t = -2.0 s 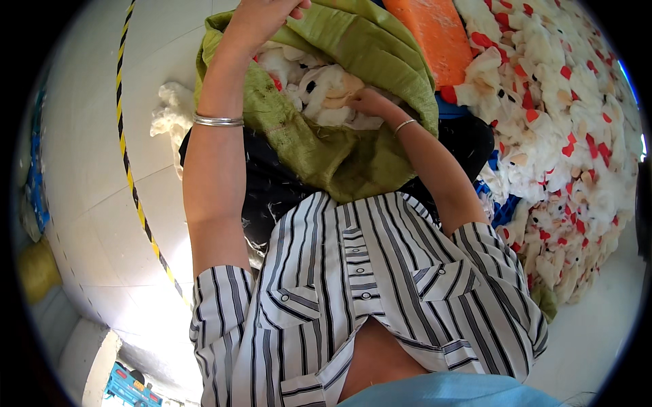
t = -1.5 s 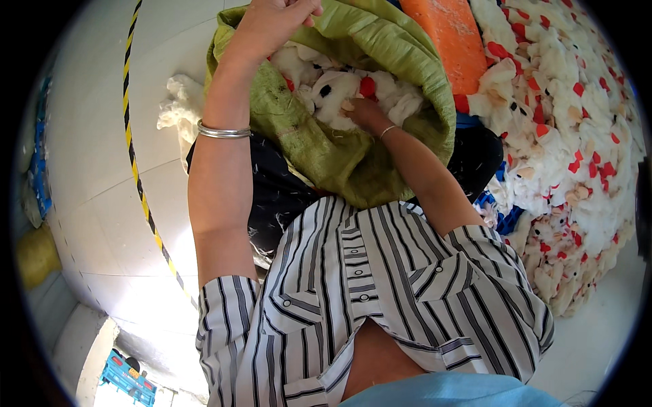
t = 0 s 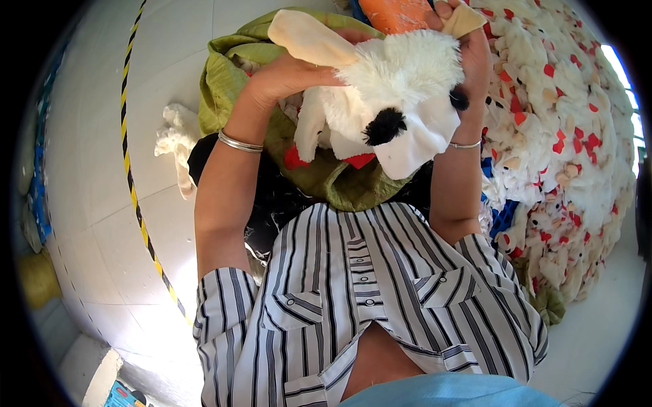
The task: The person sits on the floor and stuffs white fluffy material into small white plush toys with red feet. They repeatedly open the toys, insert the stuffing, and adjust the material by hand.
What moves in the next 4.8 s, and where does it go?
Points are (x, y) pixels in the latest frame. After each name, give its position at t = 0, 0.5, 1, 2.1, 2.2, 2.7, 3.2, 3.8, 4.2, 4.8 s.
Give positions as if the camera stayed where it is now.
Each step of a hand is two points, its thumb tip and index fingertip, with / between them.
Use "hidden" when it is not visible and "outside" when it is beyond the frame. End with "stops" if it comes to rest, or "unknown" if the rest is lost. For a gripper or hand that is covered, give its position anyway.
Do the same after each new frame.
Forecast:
white plush lamb with red feet: (385, 97) (346, 59) (337, 66) (319, 75) (318, 76) (323, 74) (345, 64) (363, 72) (364, 61) (298, 66)
left hand: (341, 75)/(354, 36) outside (225, 19)/(233, 11) (307, 12)/(321, 10) (306, 13)/(319, 10) (313, 10)/(330, 18) (343, 50)/(338, 49) (353, 48)/(341, 24) (337, 57)/(332, 35) (172, 27)/(184, 11)
right hand: (466, 11)/(447, 1) (468, 37)/(459, 29) (479, 37)/(468, 27) (354, 64)/(349, 50) (350, 74)/(345, 55) (343, 69)/(333, 69) (453, 21)/(434, 12) (409, 35)/(396, 32) (378, 60)/(371, 46) (415, 61)/(402, 56)

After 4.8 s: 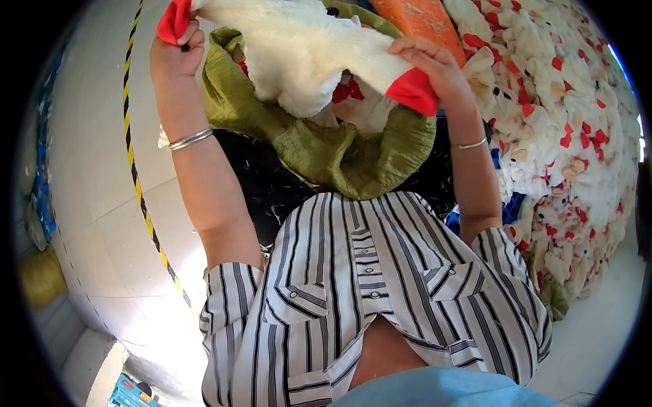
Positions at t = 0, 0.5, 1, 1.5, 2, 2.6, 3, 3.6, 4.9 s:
white plush lamb with red feet: (301, 53) (304, 93) hidden hidden hidden hidden hidden hidden hidden
white plush lamb with red feet: hidden hidden (372, 105) (367, 109) (346, 68) (358, 72) (322, 50) (351, 50) (328, 69)
left hand: (172, 18)/(183, 2) outside outside outside outside (316, 35)/(299, 28) (234, 2)/outside (268, 40)/(281, 27) (262, 5)/(283, 4)
right hand: (422, 48)/(408, 43) (315, 128)/(312, 109) (572, 82)/(562, 65) (382, 114)/(384, 100) (386, 38)/(380, 43) (428, 42)/(422, 45) (374, 99)/(368, 103) (402, 64)/(393, 60) (362, 122)/(361, 114)

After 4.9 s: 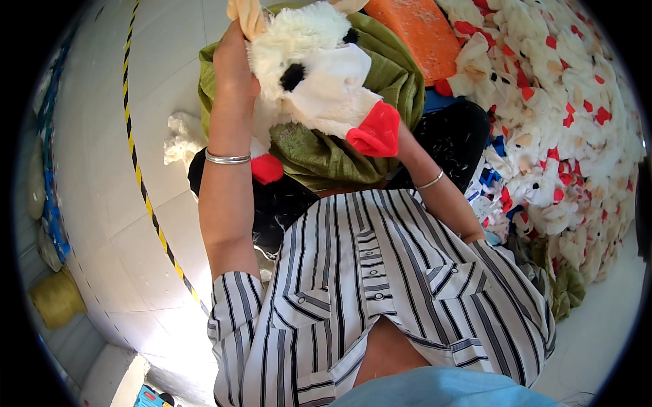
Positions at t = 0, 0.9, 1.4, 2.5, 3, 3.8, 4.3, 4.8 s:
white plush lamb with red feet: (311, 79) (297, 74) (348, 73) (316, 77) (323, 64) (359, 51) (337, 60) (329, 74)
left hand: (241, 19)/(262, 15) (186, 36)/(195, 24) (333, 63)/(322, 38) (296, 22)/(304, 33) (286, 15)/(276, 20) (343, 58)/(331, 38) (246, 27)/(245, 34) (199, 40)/(206, 31)
right hand: (358, 125)/(357, 116) (430, 36)/(420, 33) outside (329, 75)/(325, 71) (465, 38)/(469, 73) (404, 27)/(386, 20) (437, 49)/(419, 32) (440, 55)/(427, 49)

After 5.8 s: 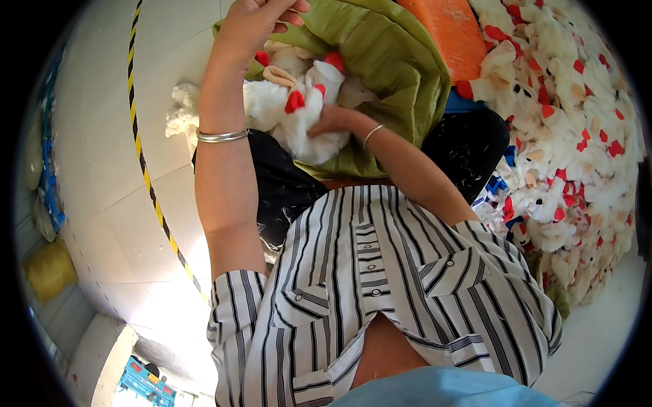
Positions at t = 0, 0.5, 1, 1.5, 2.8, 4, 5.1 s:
white plush lamb with red feet: (297, 110) (547, 15) hidden hidden hidden hidden hidden
white plush lamb with red feet: hidden hidden hidden (318, 103) (379, 73) (324, 60) (344, 58)
left hand: outside/(295, 3) (275, 7)/(281, 16) (295, 13)/(303, 16) (298, 31)/(304, 34) (301, 5)/(308, 5) outside (327, 39)/(312, 11)
right hand: (310, 138)/(307, 118) (536, 21)/(522, 8) (329, 73)/(329, 70) (334, 109)/(331, 102) (414, 2)/(406, 2) (345, 50)/(343, 23) outside

